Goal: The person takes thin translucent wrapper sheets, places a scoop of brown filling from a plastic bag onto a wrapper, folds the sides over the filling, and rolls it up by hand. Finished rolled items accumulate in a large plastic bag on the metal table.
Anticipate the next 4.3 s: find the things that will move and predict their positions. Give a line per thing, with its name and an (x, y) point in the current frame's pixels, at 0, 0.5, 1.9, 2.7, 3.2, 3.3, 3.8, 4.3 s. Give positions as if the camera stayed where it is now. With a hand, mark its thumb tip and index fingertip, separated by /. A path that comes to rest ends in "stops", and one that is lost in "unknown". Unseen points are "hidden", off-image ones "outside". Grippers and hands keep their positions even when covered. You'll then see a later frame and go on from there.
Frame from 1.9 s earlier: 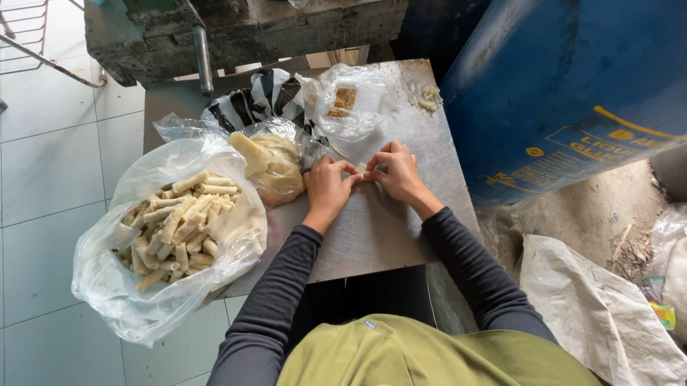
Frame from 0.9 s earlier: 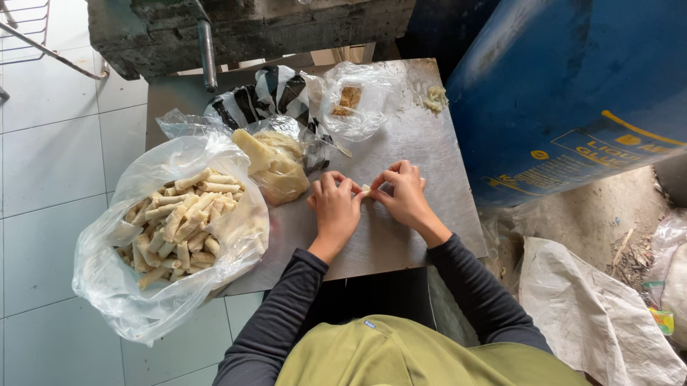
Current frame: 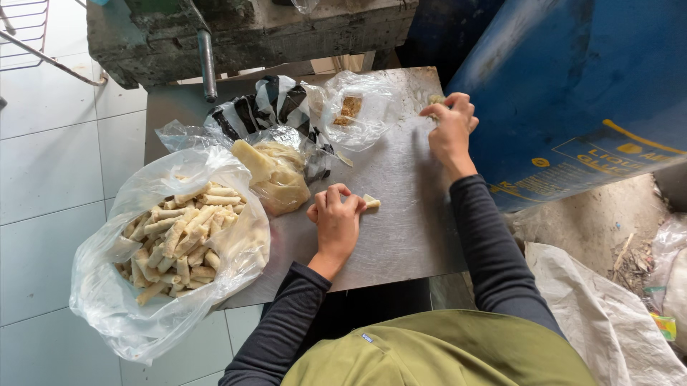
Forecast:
large plastic bag of finished rolls: (172, 247) (172, 247) (172, 247) (168, 216) (202, 231) (191, 236) (174, 243) (174, 243)
clear plastic bag of wrappers: (277, 177) (277, 177) (277, 177) (277, 177) (277, 177) (277, 177) (289, 185) (275, 172)
stack of pale wrapper sheets: (252, 160) (252, 160) (252, 160) hidden hidden hidden hidden (292, 121)
left hand: (363, 207)/(363, 209) (363, 207)/(360, 207) (297, 272)/(291, 269) (88, 287)/(44, 264) (122, 294)/(89, 268) (117, 317)/(61, 305) (271, 283)/(237, 283) (328, 246)/(321, 233)
right hand: (442, 128)/(418, 115) (396, 199)/(370, 201) (378, 176)/(374, 170) (220, 132)/(198, 121) (283, 162)/(273, 154) (321, 146)/(302, 129) (257, 162)/(246, 142) (306, 113)/(303, 100)

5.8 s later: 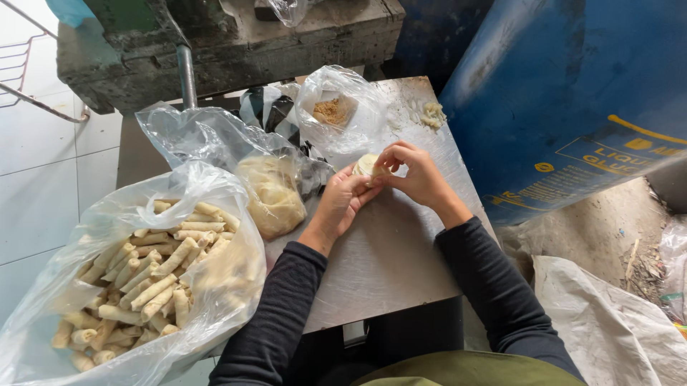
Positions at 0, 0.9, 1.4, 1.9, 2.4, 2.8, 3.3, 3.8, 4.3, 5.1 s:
stack of pale wrapper sheets: (368, 167) (379, 138) (375, 133) (354, 150) (358, 157) (347, 157) (351, 157) (354, 161) (355, 163) (366, 163)
thin translucent wrapper sheet: hidden (412, 132) (419, 130) (387, 125) (398, 122) (391, 125) (390, 132) (391, 126) hidden hidden
thin translucent wrapper sheet: hidden hidden hidden hidden hidden hidden hidden (425, 109) (393, 134) (391, 133)
left hand: (364, 175)/(373, 161) (379, 128)/(380, 125) (377, 126)/(365, 115) (351, 149)/(347, 141) (352, 153)/(350, 148) (342, 155)/(340, 149) (345, 155)/(344, 149) (350, 157)/(347, 152) (350, 159)/(348, 155) (362, 161)/(367, 155)
right hand: (375, 182)/(378, 165) (424, 119)/(418, 118) (434, 112)/(421, 112) (394, 124)/(389, 113) (410, 115)/(405, 115) (394, 129)/(389, 127) (387, 144)/(381, 141) (420, 105)/(417, 101) (395, 143)/(390, 141) (370, 167)/(375, 152)

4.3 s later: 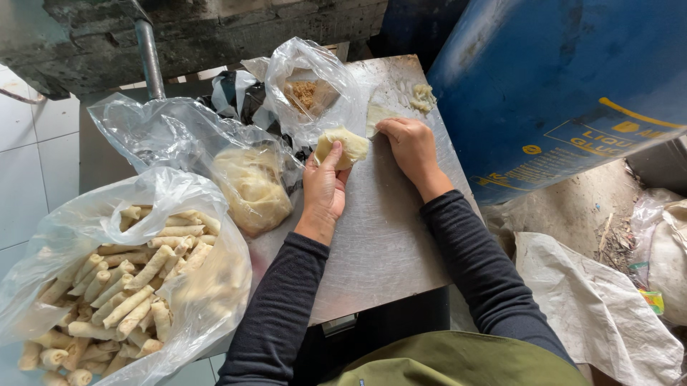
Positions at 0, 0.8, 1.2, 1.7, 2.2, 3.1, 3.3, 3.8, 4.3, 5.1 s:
thin translucent wrapper sheet: hidden hidden (415, 88) (379, 121) (380, 121) (380, 121) (380, 121) (380, 121) hidden hidden
thin translucent wrapper sheet: hidden hidden hidden hidden hidden hidden hidden (405, 103) (379, 127) (383, 123)
left hand: (336, 144)/(333, 139) (348, 146)/(354, 139) (329, 143)/(333, 138) (330, 143)/(334, 138) (332, 143)/(337, 136) (360, 156)/(359, 143) (357, 147)/(356, 143) (332, 141)/(339, 134) (332, 142)/(336, 132) (362, 158)/(360, 137)
right hand: (382, 126)/(377, 124) (356, 152)/(362, 136) (406, 96)/(401, 89) (384, 137)/(376, 134) (385, 140)/(376, 135) (372, 146)/(366, 144) (369, 149)/(363, 144) (401, 116)/(396, 109) (388, 143)/(380, 139) (365, 164)/(370, 155)

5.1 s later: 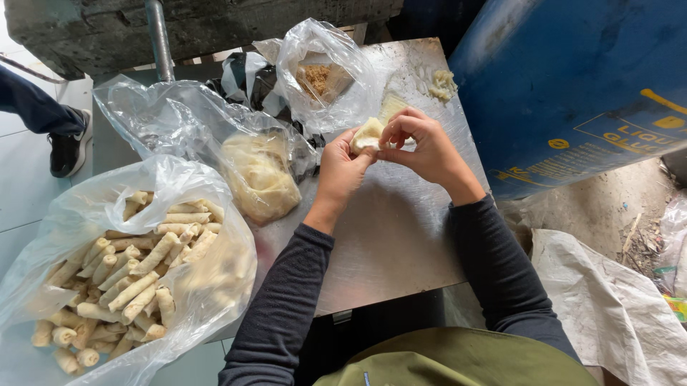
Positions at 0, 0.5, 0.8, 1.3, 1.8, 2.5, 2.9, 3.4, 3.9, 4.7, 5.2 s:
stack of pale wrapper sheets: (367, 136) (369, 145) (359, 138) (361, 137) (361, 138) (363, 136) (360, 140) (346, 131) (353, 132) (369, 138) (367, 136)
thin translucent wrapper sheet: hidden (392, 135) (438, 85) (398, 120) (397, 119) (399, 113) (399, 113) (399, 113) hidden hidden hidden
thin translucent wrapper sheet: hidden hidden hidden hidden hidden hidden hidden (425, 104) (396, 125) (397, 108) (397, 108)
left hand: (376, 147)/(375, 125) (373, 142)/(376, 131) (361, 136)/(361, 123) (361, 136)/(361, 122) (360, 136)/(363, 124) (375, 147)/(376, 128) (373, 140)/(370, 135) (338, 129)/(343, 122) (345, 130)/(350, 124) (380, 150)/(381, 128) (380, 148)/(380, 124)
right hand: (379, 154)/(384, 145) (403, 125)/(395, 124) (427, 97)/(426, 95) (402, 131)/(397, 128) (401, 136)/(396, 133) (382, 149)/(381, 139) (377, 152)/(377, 144) (422, 110)/(418, 108) (406, 137)/(403, 133) (389, 146)/(386, 140) (387, 145)/(385, 139)

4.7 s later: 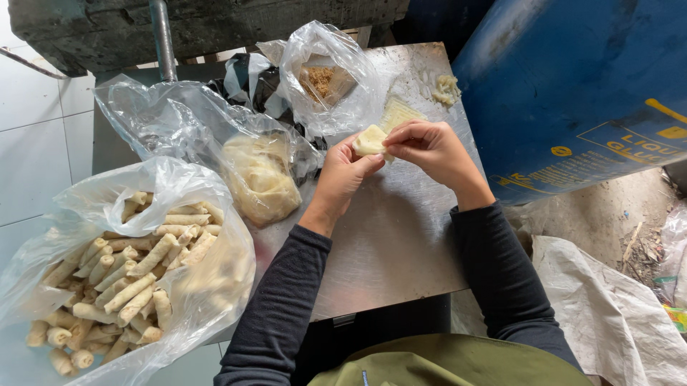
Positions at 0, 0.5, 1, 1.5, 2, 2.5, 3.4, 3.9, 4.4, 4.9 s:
thin translucent wrapper sheet: hidden hidden hidden hidden hidden (392, 129) (403, 137) (406, 138) (402, 131) (402, 131)
left hand: (381, 154)/(383, 132) (382, 152)/(382, 127) (368, 138)/(367, 134) (352, 133)/(352, 127) (361, 137)/(363, 128) (377, 156)/(380, 130) (364, 143)/(364, 123) (370, 155)/(372, 125) (387, 154)/(386, 131) (366, 139)/(368, 129)
right hand: (391, 150)/(388, 143) (389, 149)/(386, 143) (398, 134)/(393, 128) (413, 146)/(406, 143) (407, 158)/(404, 147) (397, 135)/(396, 131) (415, 151)/(408, 147) (408, 158)/(406, 147) (391, 144)/(388, 143) (435, 106)/(433, 104)

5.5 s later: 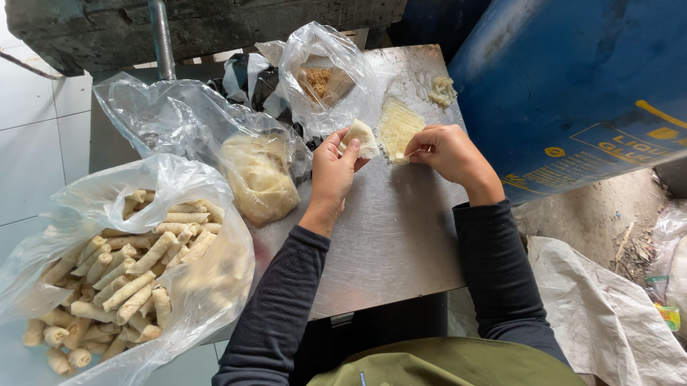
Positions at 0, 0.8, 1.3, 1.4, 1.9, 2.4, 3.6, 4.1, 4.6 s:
stack of pale wrapper sheets: (360, 139) (378, 144) (380, 142) (369, 150) (359, 144) (363, 145) (372, 144) (405, 152) (409, 155)
thin translucent wrapper sheet: (400, 140) (405, 162) (405, 162) (405, 162) hidden hidden hidden hidden hidden
thin translucent wrapper sheet: hidden hidden hidden (385, 141) (405, 148) (428, 131) (406, 154) hidden hidden
left hand: (358, 139)/(359, 127) (384, 156)/(386, 137) (383, 151)/(382, 139) (374, 146)/(378, 136) (359, 142)/(362, 132) (363, 143)/(366, 132) (371, 147)/(374, 134) (402, 158)/(391, 142) (411, 163)/(391, 144)
right hand: (412, 159)/(408, 153) (388, 152)/(387, 147) (398, 148)/(392, 143) (400, 139)/(394, 137) (420, 151)/(416, 145) (442, 123)/(435, 117) (407, 153)/(407, 144) (416, 142)/(415, 136) (419, 138)/(421, 133)

